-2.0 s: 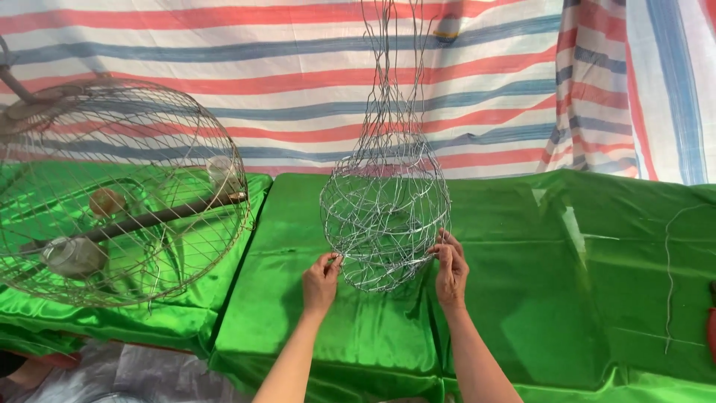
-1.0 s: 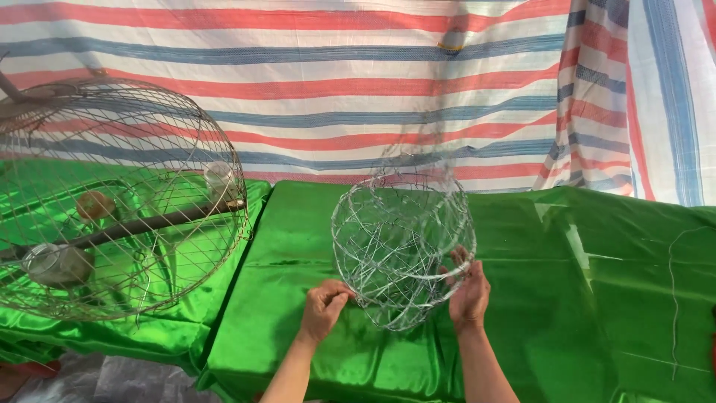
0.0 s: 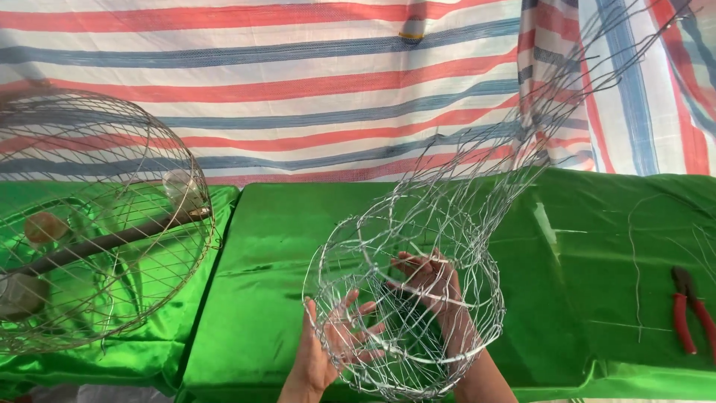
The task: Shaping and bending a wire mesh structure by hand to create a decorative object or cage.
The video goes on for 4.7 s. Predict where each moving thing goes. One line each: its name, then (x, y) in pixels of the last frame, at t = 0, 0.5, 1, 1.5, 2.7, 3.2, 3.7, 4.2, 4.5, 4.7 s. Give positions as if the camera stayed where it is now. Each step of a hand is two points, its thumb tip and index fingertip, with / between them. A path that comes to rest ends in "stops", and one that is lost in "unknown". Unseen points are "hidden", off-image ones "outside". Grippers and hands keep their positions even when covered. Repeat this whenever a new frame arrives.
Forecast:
silver wire mesh cage with long loose strands: (409, 280) (385, 270) (335, 235) (370, 239) (399, 245) (411, 246) (413, 244) (394, 236) stops
left hand: (305, 304)/(354, 291) (310, 324)/(337, 294) (324, 313)/(324, 279) (352, 315)/(339, 277) (312, 301)/(311, 265) (350, 321)/(317, 275) (356, 321)/(324, 273) (343, 308)/(312, 264) (336, 306)/(307, 264) (333, 305)/(305, 267)
right hand: (439, 250)/(424, 263) (445, 249)/(422, 246) (427, 262)/(400, 248) (439, 253)/(408, 241) (445, 251)/(411, 243) (452, 247)/(414, 248) (460, 246)/(419, 252) (456, 247)/(419, 238) (433, 258)/(418, 239) (437, 262)/(423, 239)

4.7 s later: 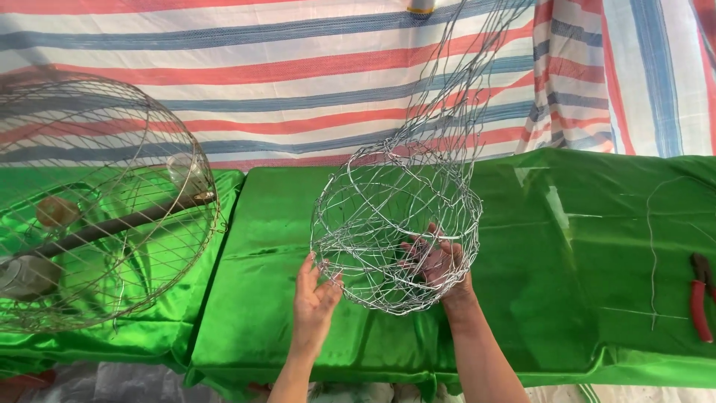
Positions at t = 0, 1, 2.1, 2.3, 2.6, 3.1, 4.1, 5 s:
silver wire mesh cage with long loose strands: (398, 223) (384, 223) (385, 227) (384, 228) (383, 229) (380, 229) (372, 233) (373, 233)
left hand: (339, 290)/(312, 253) (377, 280)/(345, 250) (368, 274)/(346, 255) (372, 273)/(344, 258) (369, 267)/(342, 262) (363, 260)/(340, 262) (371, 299)/(348, 274) (368, 300)/(349, 280)

